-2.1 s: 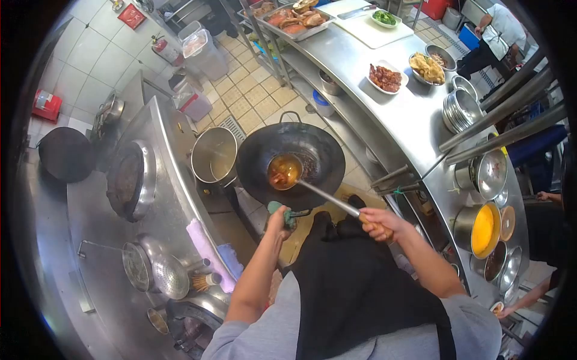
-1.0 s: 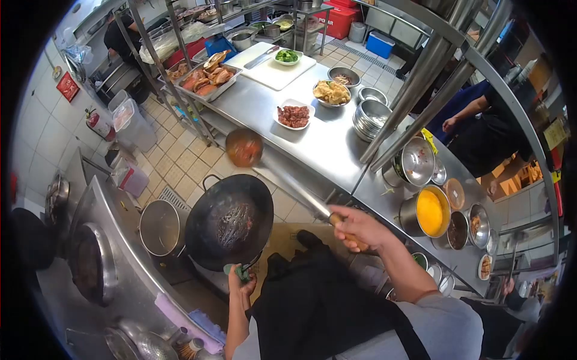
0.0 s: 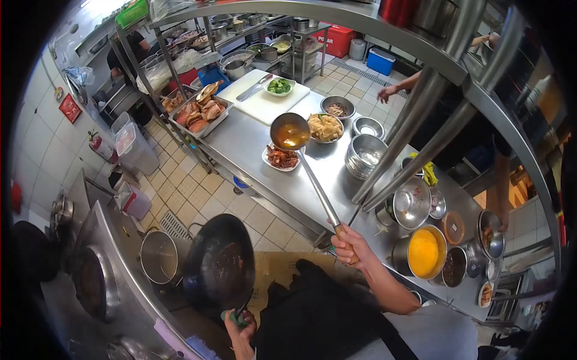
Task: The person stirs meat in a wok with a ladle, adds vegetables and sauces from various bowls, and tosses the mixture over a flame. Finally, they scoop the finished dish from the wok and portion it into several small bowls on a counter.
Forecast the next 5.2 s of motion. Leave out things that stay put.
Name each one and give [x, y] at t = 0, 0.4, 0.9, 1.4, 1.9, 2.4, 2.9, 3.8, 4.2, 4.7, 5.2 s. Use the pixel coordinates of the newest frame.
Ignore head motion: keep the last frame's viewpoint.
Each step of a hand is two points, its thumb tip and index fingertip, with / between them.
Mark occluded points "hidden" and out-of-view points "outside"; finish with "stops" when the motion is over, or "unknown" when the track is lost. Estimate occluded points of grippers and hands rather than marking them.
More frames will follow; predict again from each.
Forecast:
black wok: [219, 265] [137, 324] outside outside stops
long steel ladle with wooden handle: [314, 182] [189, 233] [146, 349] outside outside outside hidden outside outside outside hidden
green cloth: [234, 318] outside outside outside outside outside stops
left hand: [233, 308]/[240, 309] outside/[204, 359] outside outside outside outside outside outside unknown
right hand: [341, 232]/[333, 221] [244, 250]/[234, 255] [186, 345]/[181, 343] outside outside outside outside outside outside outside outside

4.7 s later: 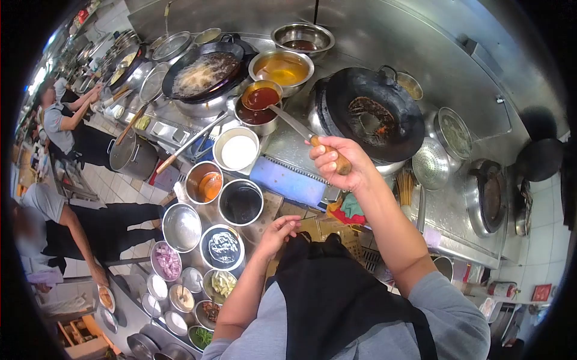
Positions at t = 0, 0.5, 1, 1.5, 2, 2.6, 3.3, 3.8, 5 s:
long steel ladle with wooden handle: [293, 123] [340, 127] [401, 151] [405, 145] [383, 145] [290, 136] [342, 127] [403, 151] [439, 110]
left hand: [294, 223]/[299, 219] [309, 224]/[314, 219] [335, 221]/[339, 219] [360, 215]/[361, 217] [317, 218]/[321, 217] [300, 230]/[305, 226] [314, 228]/[319, 225] [340, 226]/[344, 226] [300, 311]/[295, 308]
right hand: [321, 139]/[319, 142] [381, 169]/[369, 165] [402, 185]/[397, 178] [394, 184]/[403, 174] [394, 172]/[382, 159] [308, 181]/[313, 159] [376, 168]/[361, 162] [393, 189]/[397, 179] [442, 141]/[444, 130]

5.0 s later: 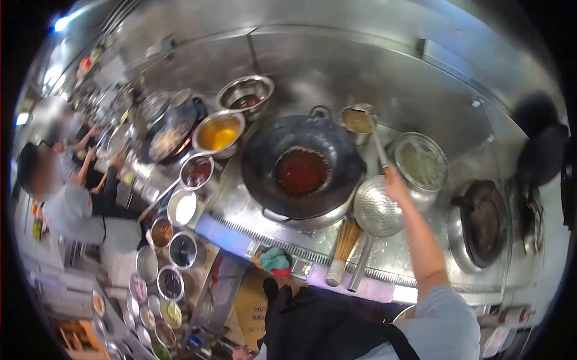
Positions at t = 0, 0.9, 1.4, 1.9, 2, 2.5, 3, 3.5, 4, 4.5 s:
long steel ladle with wooden handle: [377, 142] [376, 132] [403, 210] hidden hidden hidden hidden [372, 262] stops
shallow steel bowl: hidden hidden hidden outside outside outside outside [221, 260] [268, 178] [294, 145]
fried meat pieces with pepper strips: hidden hidden hidden outside outside outside outside [218, 254] [272, 177] [308, 170]
left hand: [248, 348]/[244, 345] [264, 356]/[265, 356] [242, 347]/[245, 347] outside outside outside outside [209, 287]/[208, 286] [255, 172]/[254, 173] [290, 147]/[286, 143]
right hand: [385, 179]/[388, 165] [390, 156]/[391, 163] [391, 258]/[394, 254] [335, 245]/[335, 237] [245, 274]/[249, 264] [178, 357]/[176, 354] [241, 337]/[237, 332] [385, 289]/[381, 280] [414, 306]/[414, 298] [364, 321]/[368, 313]

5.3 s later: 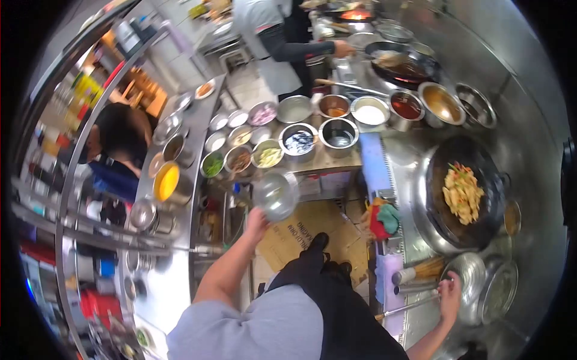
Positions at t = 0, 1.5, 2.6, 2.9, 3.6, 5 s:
shallow steel bowl: [276, 195] [157, 283] [157, 283] [157, 283] [157, 283] hidden
small metal spoon: hidden [249, 155] [249, 155] [249, 155] [246, 155] [258, 165]
left hand: [264, 208]/[265, 208] [223, 234]/[224, 236] [236, 223]/[235, 225] [227, 217]/[228, 219] [231, 247]/[232, 248] [218, 234]/[219, 234]
right hand: [444, 282]/[449, 273] [267, 153]/[267, 149] [360, 139]/[357, 142] [258, 145]/[267, 145] [246, 146]/[246, 151] [262, 158]/[258, 162]

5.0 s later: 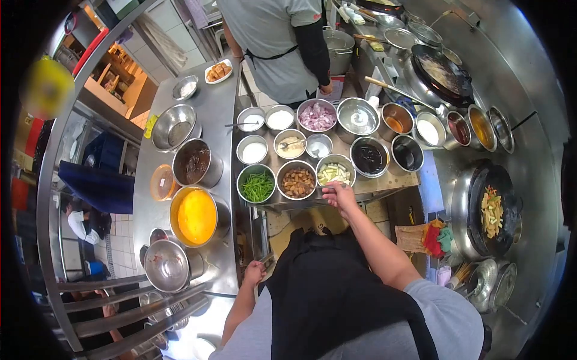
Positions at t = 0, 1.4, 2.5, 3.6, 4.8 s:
long steel ladle with wooden handle: hidden hidden [448, 299] [448, 299] [520, 281]
green cloth: [444, 238] [444, 238] [444, 238] [453, 242] [365, 218]
small metal spoon: [323, 186] [433, 181] hidden hidden hidden
left hand: [262, 264]/[263, 264] [280, 248]/[280, 250] [355, 244]/[352, 243] [450, 248]/[458, 239] [372, 231]/[369, 215]
right hand: [334, 182]/[327, 185] [455, 195]/[448, 192] [397, 264]/[396, 263] [406, 263]/[409, 266] [528, 281]/[527, 285]

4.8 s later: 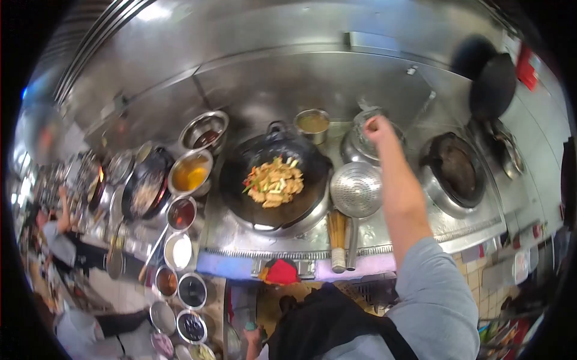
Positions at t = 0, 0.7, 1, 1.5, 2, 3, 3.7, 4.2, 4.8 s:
long steel ladle with wooden handle: [371, 126] [358, 164] [264, 212] [207, 262] [207, 265] [268, 193] [289, 191] [286, 215] [302, 208]
green cloth: [252, 329] [246, 289] [207, 274] [201, 268] [199, 266] [262, 255] [272, 223] [271, 223] [276, 226]
left hand: [264, 327]/[251, 323] [230, 295]/[230, 290] [187, 277]/[189, 274] [180, 269]/[185, 268] [179, 268]/[182, 267] [242, 252]/[252, 259] [262, 221]/[263, 222] stops
right hand: [372, 117]/[376, 119] [357, 210]/[358, 209] [277, 286]/[278, 267] [229, 297]/[221, 282] [227, 306]/[220, 288] [273, 270]/[279, 244] [297, 264]/[302, 243] [304, 269]/[303, 247] [313, 259]/[313, 240]

